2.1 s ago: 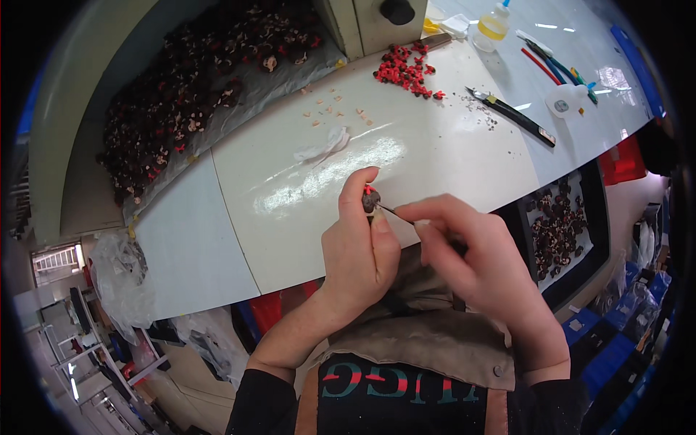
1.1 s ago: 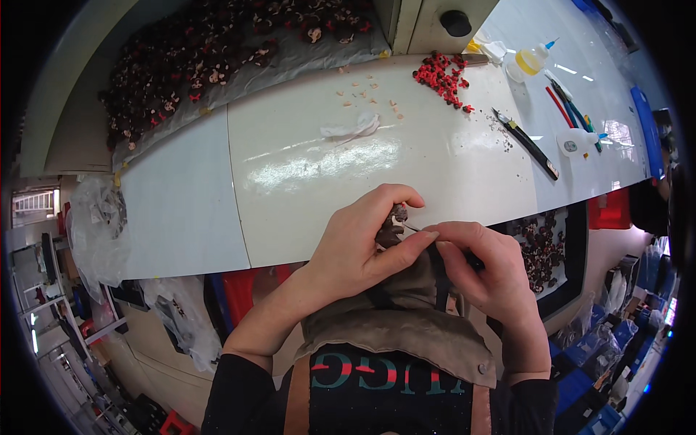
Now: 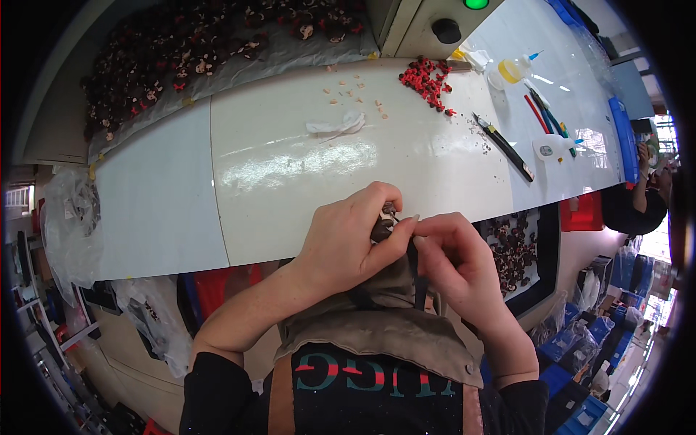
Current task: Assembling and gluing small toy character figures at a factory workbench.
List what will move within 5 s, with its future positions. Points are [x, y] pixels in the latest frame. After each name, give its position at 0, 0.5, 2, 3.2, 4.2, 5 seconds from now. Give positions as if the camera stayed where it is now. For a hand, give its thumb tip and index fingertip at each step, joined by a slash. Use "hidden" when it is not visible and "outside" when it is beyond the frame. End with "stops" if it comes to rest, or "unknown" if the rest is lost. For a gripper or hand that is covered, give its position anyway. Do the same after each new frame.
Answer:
small brown toy figure with red bow: [385, 222] [387, 222] [373, 209] [377, 151] [406, 185] [394, 193]
blue-handled screwdriver: [413, 229] [403, 222] [410, 222] hidden [445, 181] [436, 185]
left hand: [405, 225]/[395, 207] [407, 222]/[390, 203] [395, 211]/[381, 190] [395, 150]/[393, 134] [413, 201]/[412, 164] [403, 201]/[406, 168]
right hand: [425, 248]/[417, 235] [429, 248]/[419, 232] [416, 234]/[410, 218] [443, 226]/[445, 197] [472, 186]/[454, 176] [457, 187]/[446, 177]

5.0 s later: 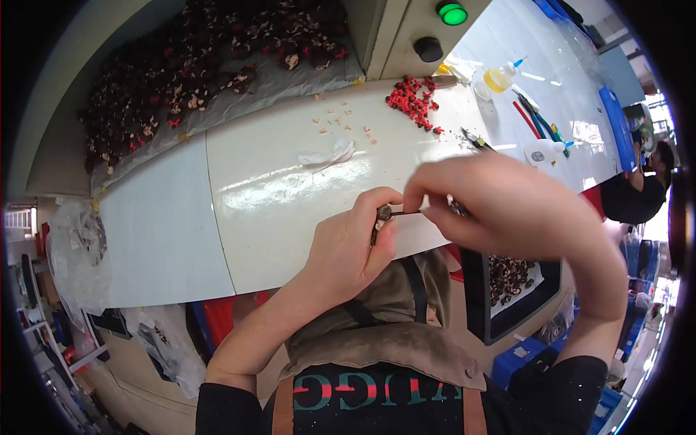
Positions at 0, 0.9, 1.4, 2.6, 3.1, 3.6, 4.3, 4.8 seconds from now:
small brown toy figure with red bow: [382, 220] [355, 201] [367, 222] [349, 213] [351, 224] [365, 244] [370, 248] [368, 259]
blue-handled screwdriver: [420, 211] [379, 215] [390, 217] [371, 231] [397, 211] [395, 217] [396, 210] [395, 232]
left hand: [392, 227]/[392, 195] [343, 192]/[361, 189] [364, 196]/[383, 189] [344, 205]/[358, 192] [368, 219]/[369, 203] [383, 250]/[388, 222] [383, 261]/[391, 232] [386, 270]/[391, 231]
right hand: [440, 211]/[429, 202] [404, 236]/[396, 221] [424, 242]/[409, 225] [400, 262]/[388, 239] [413, 214]/[407, 206] [407, 232]/[412, 219] [409, 214]/[403, 212] [410, 230]/[413, 216]

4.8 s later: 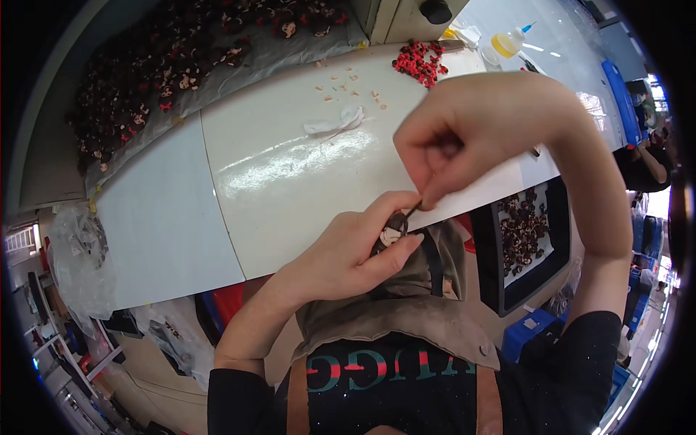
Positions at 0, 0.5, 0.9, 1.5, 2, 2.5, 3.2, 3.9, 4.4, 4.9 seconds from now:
small brown toy figure with red bow: [391, 232] [392, 217] [383, 215] [369, 213] [374, 188] [377, 209] [381, 237] [367, 230] [397, 250] [397, 248]
blue-handled screwdriver: [422, 200] [429, 182] [424, 187] [416, 197] hidden hidden [418, 224] [416, 226] [432, 243] [428, 240]
left hand: [412, 242]/[414, 200] [416, 231]/[420, 189] [421, 208]/[420, 158] [406, 207]/[391, 168] [388, 176]/[384, 154] [391, 186]/[397, 176] [422, 257]/[399, 207] [404, 236]/[379, 201] [425, 257]/[411, 212] [417, 249]/[411, 212]
right hand: [438, 198]/[441, 182] [437, 190]/[444, 171] [444, 239]/[423, 219] [433, 202]/[425, 179] [429, 199]/[432, 187] [440, 212]/[436, 194] [456, 216]/[449, 198] [430, 230]/[428, 213] [466, 244]/[459, 229] [449, 238]/[446, 228]

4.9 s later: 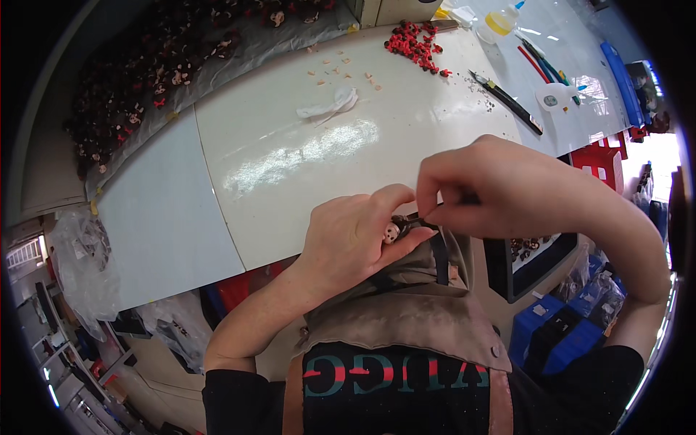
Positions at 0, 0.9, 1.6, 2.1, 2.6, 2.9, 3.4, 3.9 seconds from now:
small brown toy figure with red bow: [396, 229] [365, 202] [329, 169] [330, 167] [351, 169] [323, 158] [312, 152] [317, 144]
blue-handled screwdriver: [426, 219] [421, 208] [488, 210] [399, 199] [392, 130] [389, 189] [365, 190] [334, 170]
left hand: [418, 230]/[407, 191] [377, 176]/[369, 160] [310, 133]/[338, 130] [303, 128]/[361, 143] [316, 134]/[376, 144] [287, 128]/[344, 128] [265, 133]/[328, 128] [290, 139]/[314, 129]
right hand: [449, 215]/[445, 205] [424, 212]/[434, 201] [512, 215]/[509, 204] [418, 208]/[408, 186] [383, 173]/[379, 129] [404, 198]/[390, 175] [391, 204]/[368, 182] [374, 204]/[356, 183]

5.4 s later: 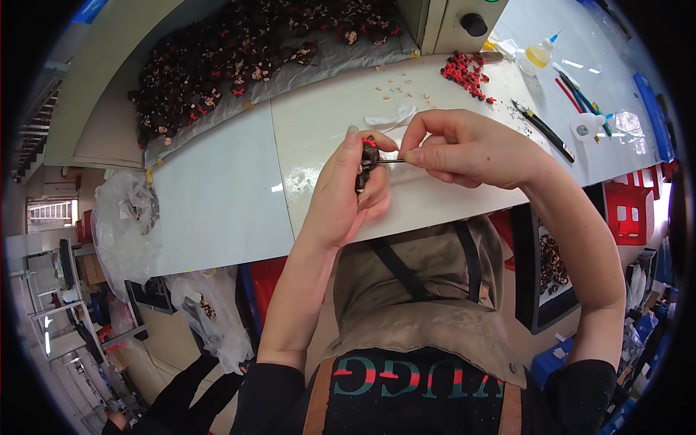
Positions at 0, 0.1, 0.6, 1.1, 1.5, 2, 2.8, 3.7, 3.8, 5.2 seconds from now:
small brown toy figure with red bow: [368, 164] [369, 166] [372, 171] [373, 183] [373, 200] [377, 179] [401, 178] [386, 173] [383, 173] [358, 162]
blue-handled screwdriver: [406, 161] [408, 158] [411, 167] [413, 176] [411, 190] [418, 123] [412, 119] [419, 127] [416, 126] [482, 104]
left hand: [344, 129]/[391, 149] [348, 131]/[395, 149] [348, 149]/[384, 144] [359, 153]/[400, 146] [370, 170]/[414, 158] [375, 144]/[409, 129] [416, 178]/[397, 132] [367, 151]/[401, 137] [363, 152]/[397, 136] [345, 162]/[362, 144]
right hand: [411, 157]/[414, 162] [414, 155]/[417, 159] [418, 206]/[420, 193] [415, 172]/[427, 176] [415, 182]/[427, 180] [419, 177]/[412, 136] [403, 160]/[405, 142] [407, 161]/[402, 158] [405, 160]/[398, 157] [495, 116]/[487, 106]

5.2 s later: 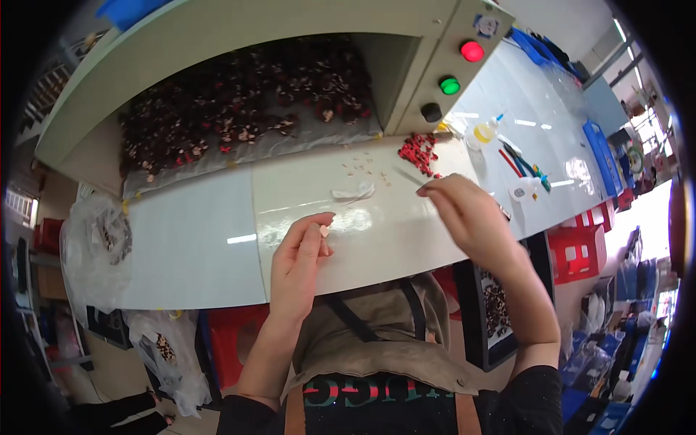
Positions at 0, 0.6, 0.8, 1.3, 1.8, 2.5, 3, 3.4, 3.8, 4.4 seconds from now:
small brown toy figure with red bow: [324, 231] [393, 246] [396, 250] [399, 259] [409, 269] stops
blue-handled screwdriver: [425, 186] [410, 212] stops
black utility knife: [502, 211] [479, 191] [480, 197] [496, 237] [445, 272] [447, 279] stops
left hand: [314, 230]/[328, 216] [393, 253]/[397, 234] [397, 259]/[398, 234] [401, 266]/[397, 245] [404, 271]/[405, 260] [406, 269]/[410, 261] [406, 272]/[410, 260] [403, 275]/[409, 261] [405, 273]/[409, 263] [410, 276]/[411, 259]
right hand: [433, 198]/[428, 190] [473, 202]/[472, 190] [482, 202]/[480, 187] [490, 232]/[484, 213] [447, 272]/[436, 264] [438, 288]/[430, 261] [436, 289]/[428, 262] stops

